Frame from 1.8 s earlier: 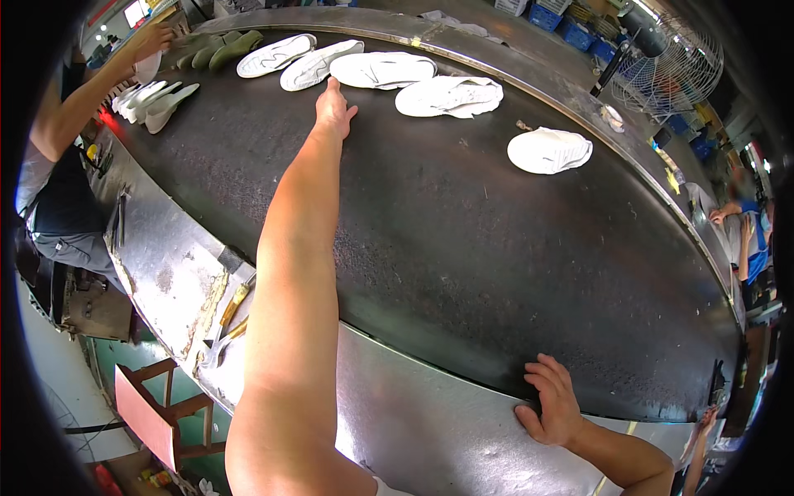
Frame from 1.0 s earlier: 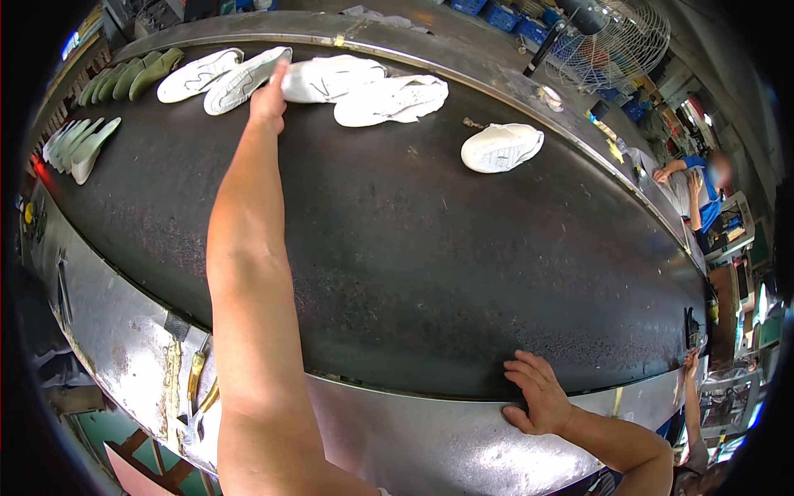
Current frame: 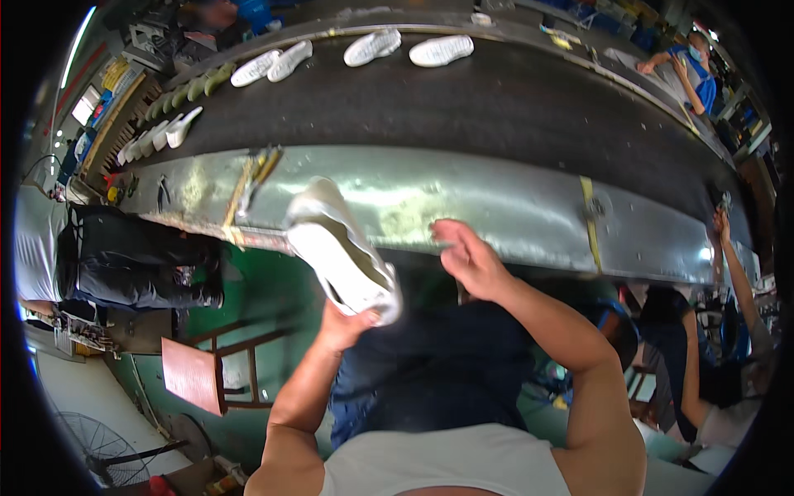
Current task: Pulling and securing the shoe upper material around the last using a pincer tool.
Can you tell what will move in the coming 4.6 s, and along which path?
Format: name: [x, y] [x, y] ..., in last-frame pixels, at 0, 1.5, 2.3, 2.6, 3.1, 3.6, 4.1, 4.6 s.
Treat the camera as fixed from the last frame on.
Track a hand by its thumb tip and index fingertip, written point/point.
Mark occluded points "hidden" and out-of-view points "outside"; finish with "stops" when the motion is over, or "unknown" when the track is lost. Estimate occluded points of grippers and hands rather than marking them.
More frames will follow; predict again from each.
white shoe on a last: [344, 254] [434, 334] [424, 326] [432, 328] [426, 317] [435, 329] [423, 332] [432, 331]
yellow-handled metal lasting pincers: [258, 177] [258, 177] [258, 177] [265, 171] [422, 325] [483, 334] [446, 334] [457, 318]
left hand: [378, 317]/[370, 273] [435, 313]/[437, 283] [295, 211]/[282, 191] [266, 183]/[252, 182] [397, 345]/[399, 328] [439, 302]/[438, 277] [414, 306]/[414, 282] [426, 300]/[427, 282]
right hand: [438, 263]/[438, 224] [439, 330]/[445, 306] [427, 324]/[429, 311] [439, 325]/[446, 320] [441, 363]/[437, 329] [482, 363]/[476, 356] [451, 351]/[444, 351] [464, 334]/[467, 340]

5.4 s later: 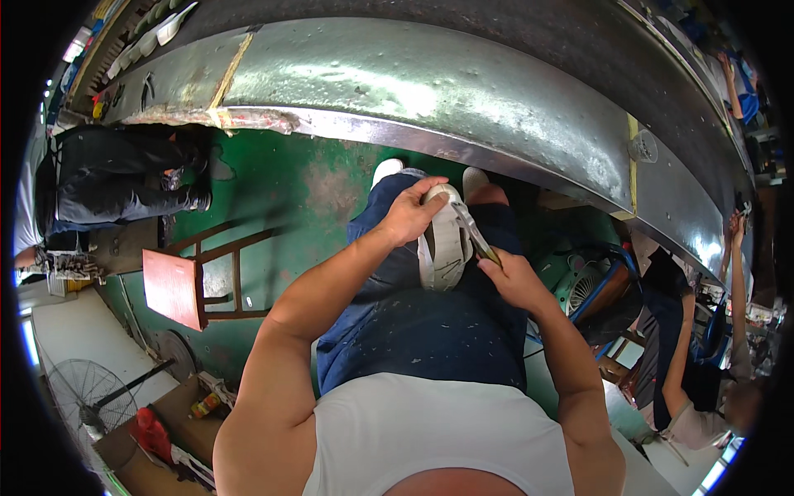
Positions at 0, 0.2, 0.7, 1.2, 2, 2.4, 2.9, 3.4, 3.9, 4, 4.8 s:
white shoe on a last: [443, 239] [440, 239] [436, 233] [404, 256] [391, 236] [403, 238] [404, 240] [408, 241] stops
yellow-handled metal lasting pincers: [476, 236] [483, 212] [478, 228] [461, 231] [463, 217] [444, 241] [444, 243] [452, 236] [444, 225] [444, 224] [447, 233]
left hand: [444, 196]/[447, 182] [442, 202]/[444, 182] [436, 217]/[429, 176] [407, 290]/[413, 238] [396, 216]/[379, 165] [398, 205]/[390, 168] [401, 201]/[397, 171] [406, 198]/[404, 171] [406, 199]/[404, 177] [405, 200]/[404, 179] [406, 202]/[407, 184]
right hand: [483, 263]/[483, 260] [487, 246]/[482, 239] [475, 259]/[479, 246] [426, 296]/[443, 230] [461, 253]/[460, 246] [445, 268]/[442, 265] [450, 261]/[442, 264] [453, 251]/[442, 257] [448, 251]/[448, 252] [449, 249]/[453, 247] [468, 254]/[471, 242]

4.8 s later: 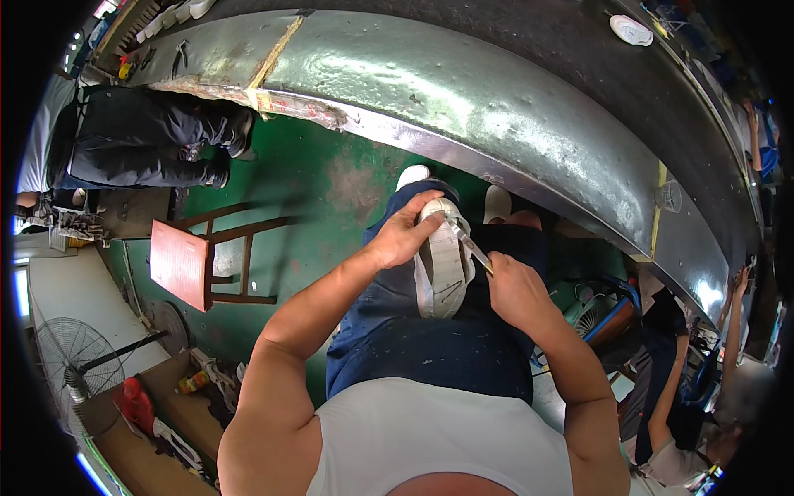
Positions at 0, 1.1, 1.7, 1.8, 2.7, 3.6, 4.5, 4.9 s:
white shoe on a last: [442, 259] [453, 255] [485, 272] [486, 271] [486, 272] [474, 267] [486, 270] [483, 270]
yellow-handled metal lasting pincers: [476, 252] [494, 245] [525, 279] [519, 302] [495, 294] [486, 288] [515, 278] [508, 246]
left hand: [442, 216]/[442, 197] [430, 263]/[430, 226] [469, 298]/[477, 258] [469, 299]/[478, 259] [465, 255]/[474, 260] [451, 252]/[467, 264] [484, 277]/[488, 246] [486, 279]/[495, 253]
right hand: [494, 274]/[498, 264] [475, 270]/[478, 267] [519, 304]/[525, 295] [518, 320]/[523, 311] [512, 318]/[518, 311] [499, 309]/[506, 301] [527, 293]/[532, 288] [513, 260]/[523, 265]

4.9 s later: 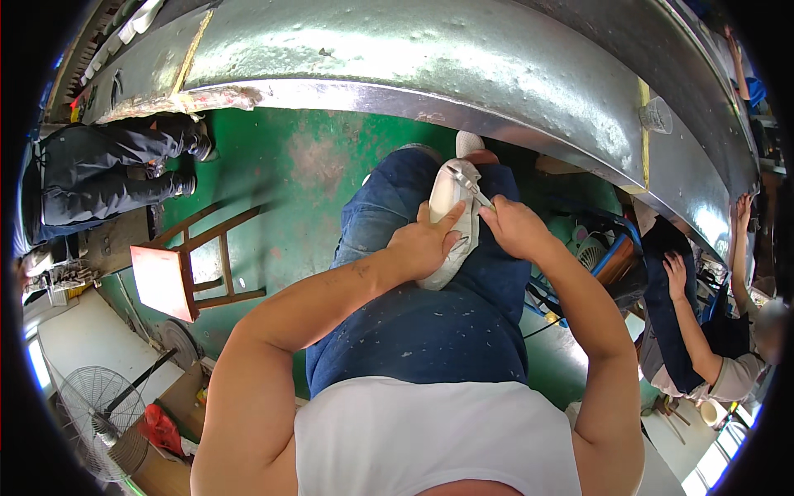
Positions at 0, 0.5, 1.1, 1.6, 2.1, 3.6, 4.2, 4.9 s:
white shoe on a last: [450, 224] [449, 222] [456, 202] [442, 229] [457, 227] [444, 230] stops
yellow-handled metal lasting pincers: [475, 192] [471, 232] [521, 254] [489, 257] [486, 242] [492, 247] [484, 195] [496, 249]
left hand: [455, 234]/[462, 203] [440, 254]/[421, 213] [454, 218]/[476, 144] [426, 219]/[418, 222] [446, 218]/[441, 218] [463, 205]/[460, 195] [468, 212]/[465, 201] [465, 210]/[467, 204]
right hand: [482, 208]/[497, 212] [485, 248]/[492, 259] [508, 277]/[506, 268] [492, 293]/[492, 279] [496, 278]/[494, 267] [509, 246]/[488, 267] [500, 210]/[500, 227] [506, 276]/[507, 271]

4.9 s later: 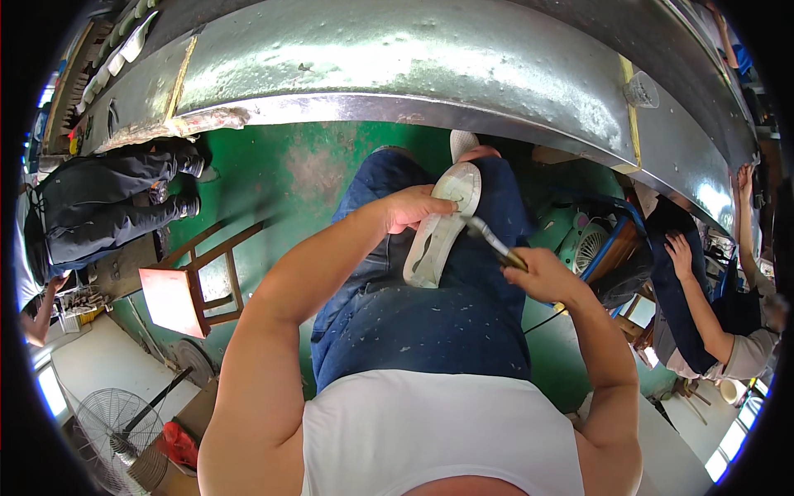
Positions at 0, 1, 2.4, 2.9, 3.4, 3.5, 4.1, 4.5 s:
yellow-handled metal lasting pincers: [494, 243] [461, 256] [466, 272] [457, 265] [464, 276] [463, 278] [470, 283] [481, 245]
left hand: [459, 207]/[462, 201] [447, 226]/[457, 203] [450, 243]/[444, 196] [446, 238]/[442, 197] [448, 242]/[439, 196] [447, 246]/[435, 198] [443, 254]/[430, 207] [438, 264]/[425, 210]
right hand: [505, 269]/[506, 265] [480, 270]/[485, 259] [493, 285]/[496, 279] [485, 276]/[487, 267] [486, 293]/[486, 288] [492, 292]/[491, 287] [485, 296]/[495, 290] [483, 278]/[494, 278]

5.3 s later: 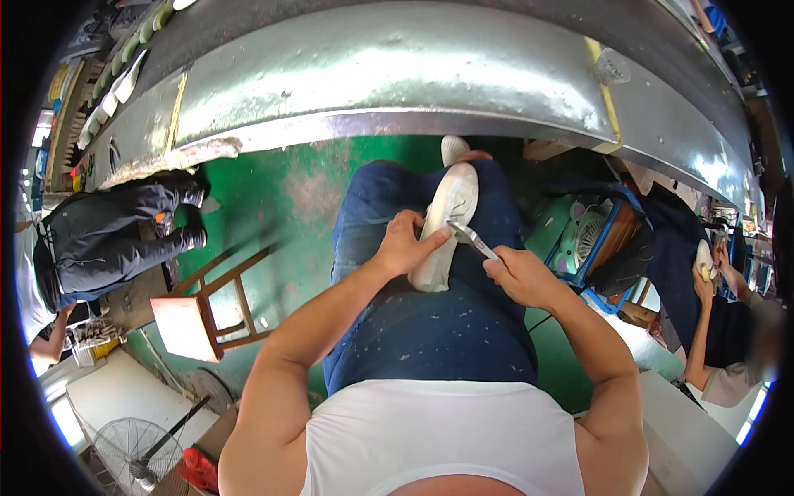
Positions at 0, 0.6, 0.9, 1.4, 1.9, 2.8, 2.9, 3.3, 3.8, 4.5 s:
white shoe on a last: [444, 227] [447, 224] outside outside outside stops
yellow-handled metal lasting pincers: [478, 244] [515, 81] [516, 85] [511, 92] [529, 87] [520, 83] [539, 87] stops
white shoe on a last: hidden outside outside outside outside [392, 143] [417, 204] [426, 256] [443, 258] [447, 257]
blue-framed stool with wooden seat: [613, 243] [613, 243] [613, 243] [613, 243] [613, 243] [613, 243] [613, 243] [613, 243] [611, 263] [582, 328]
black bag: [627, 263] [627, 263] [627, 263] [627, 263] [627, 263] [627, 263] [627, 263] [627, 263] [617, 274] [586, 345]
small green fan with ears: [581, 238] [581, 238] [581, 238] [581, 238] [581, 238] [581, 238] [581, 238] [581, 238] [576, 245] [546, 322]
left hand: [445, 241]/[423, 222] [447, 212]/[449, 191] outside outside outside [359, 209]/[359, 141] [377, 251]/[377, 192] [409, 259]/[409, 224] [453, 236]/[455, 203] [455, 234]/[456, 204]
right hand: [486, 266]/[494, 265] [527, 96]/[542, 79] [536, 102]/[548, 81] [531, 109]/[543, 85] [533, 107]/[540, 90] [533, 112]/[553, 95] [561, 146]/[582, 129] [611, 308]/[598, 322] [596, 301]/[586, 291] [572, 373]/[565, 366]

